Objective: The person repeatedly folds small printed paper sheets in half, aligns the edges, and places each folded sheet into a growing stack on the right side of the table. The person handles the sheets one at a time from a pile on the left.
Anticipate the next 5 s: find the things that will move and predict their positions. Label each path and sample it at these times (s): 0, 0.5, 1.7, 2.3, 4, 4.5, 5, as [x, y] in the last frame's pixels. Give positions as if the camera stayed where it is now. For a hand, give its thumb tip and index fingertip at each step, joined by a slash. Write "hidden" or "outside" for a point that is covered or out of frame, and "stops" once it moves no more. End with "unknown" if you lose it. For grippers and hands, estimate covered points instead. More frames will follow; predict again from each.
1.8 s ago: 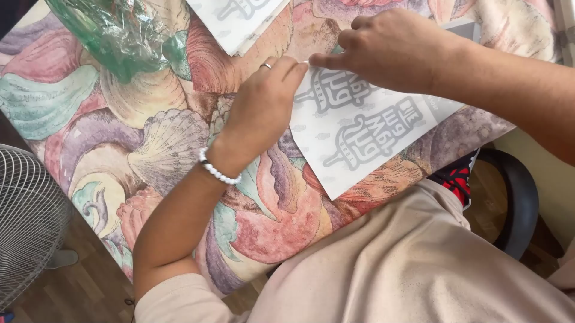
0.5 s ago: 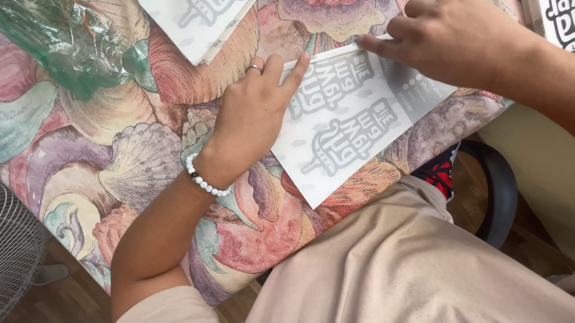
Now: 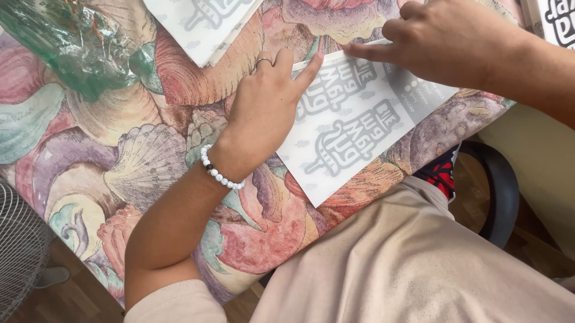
white printed shawarma wrapper sheet: [359, 115] [359, 108] [354, 105] [347, 105] [357, 30] [360, 70] [335, 61]
left hand: [279, 89]/[319, 53] [284, 95]/[312, 53] [265, 82]/[281, 65] [272, 87]/[304, 54] [316, 70]/[320, 79] [287, 89]/[267, 47] [266, 70]/[265, 54]
right hand: [419, 37]/[349, 45] [452, 29]/[430, 34] [315, 74]/[313, 71] [357, 55]/[351, 54] [407, 7]/outside unknown

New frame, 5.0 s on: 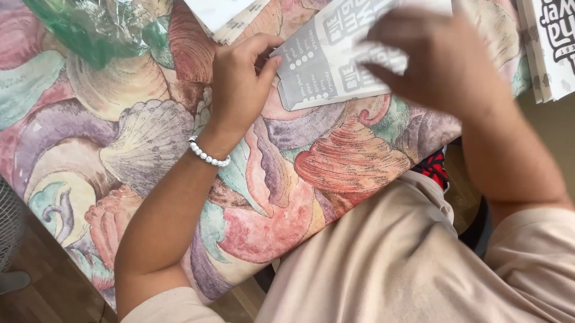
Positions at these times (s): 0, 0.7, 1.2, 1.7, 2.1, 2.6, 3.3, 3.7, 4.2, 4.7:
white printed shawarma wrapper sheet: [350, 52] [395, 59] [391, 61] [381, 63] [378, 61] [379, 61] [379, 62] [381, 60] [376, 63] [376, 63]
left hand: [282, 57]/[284, 40] [299, 101]/[305, 96] [295, 103]/[299, 103] [297, 101]/[305, 96] [299, 102]/[302, 105] [295, 102]/[302, 98] [298, 101]/[295, 107] [295, 102]/[312, 94] [299, 100]/[312, 93] [292, 103]/[308, 98]
right hand: [358, 61]/[358, 49] [346, 120]/[338, 101] [337, 103]/[329, 96] [341, 97]/[331, 95] [355, 98]/[350, 93] [374, 97]/[364, 91] [422, 82]/[410, 80] [360, 96]/[358, 90] [414, 81]/[408, 80] [419, 85]/[415, 82]

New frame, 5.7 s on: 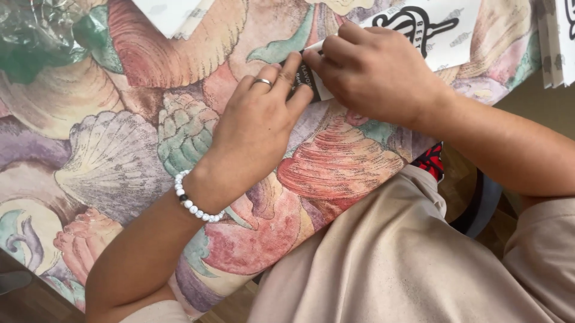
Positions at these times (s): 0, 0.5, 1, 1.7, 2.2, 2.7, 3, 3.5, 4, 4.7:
white printed shawarma wrapper sheet: [386, 43] [359, 56] [368, 51] [378, 50] [374, 42] [365, 53] stops
left hand: [283, 110]/[299, 96] [282, 111]/[297, 99] [275, 116]/[321, 90] [276, 113]/[315, 95] [271, 111]/[316, 94] [276, 115]/[332, 88] [275, 110]/[314, 88] [272, 102]/[302, 93] [258, 110]/[313, 92] [270, 107]/[307, 84]
right hand: [319, 63]/[314, 54] [369, 21]/[364, 25] [490, 6]/[477, 29] [432, 75]/[424, 77] [352, 58]/[322, 36] [397, 68]/[402, 41] [425, 77]/[412, 75] [379, 76]/[355, 48] [469, 14]/[490, 35] [427, 70]/[401, 54]

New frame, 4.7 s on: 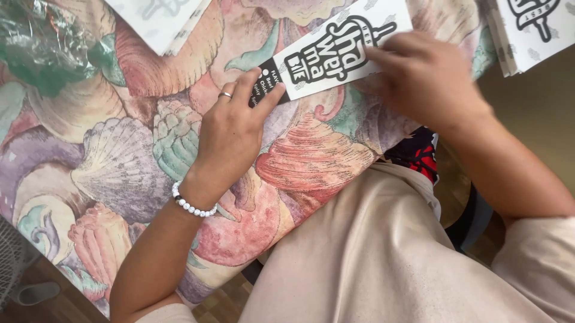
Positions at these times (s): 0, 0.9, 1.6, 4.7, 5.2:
white printed shawarma wrapper sheet: [327, 57] [329, 67] [411, 71] hidden outside
white printed shawarma wrapper sheet: [157, 18] [157, 18] [157, 18] hidden outside
left hand: [248, 108]/[278, 86] [294, 62]/[287, 64] [368, 45]/[360, 47] unknown
right hand: [387, 69]/[362, 56] [319, 53]/[325, 31] [528, 44]/[533, 88] unknown

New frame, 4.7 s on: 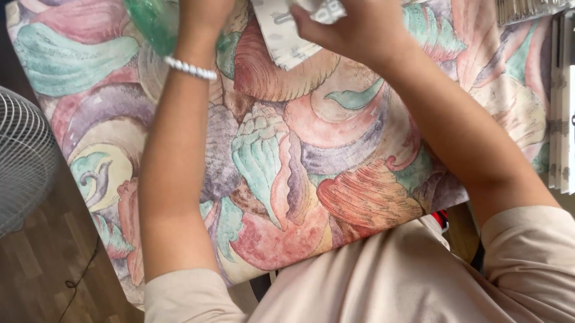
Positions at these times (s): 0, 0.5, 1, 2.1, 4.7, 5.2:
white printed shawarma wrapper sheet: hidden [359, 30] [410, 71] [451, 112] [458, 174] [407, 149]

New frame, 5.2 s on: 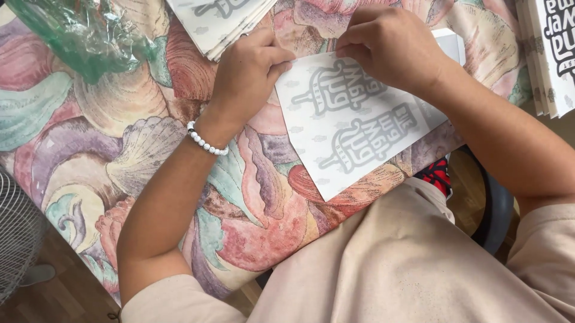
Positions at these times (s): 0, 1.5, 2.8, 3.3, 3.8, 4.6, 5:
white printed shawarma wrapper sheet: [364, 112] [385, 54] [394, 47] [387, 43] [386, 130] [361, 120] [366, 118]
left hand: [290, 61]/[294, 59] [300, 68]/[308, 47] [305, 64]/[306, 50] [306, 66]/[309, 45] [304, 146]/[294, 119] [291, 69]/[295, 63] [284, 68]/[285, 68]
right hand: [339, 44]/[341, 50] [461, 56]/outside [469, 47]/[500, 16] unknown

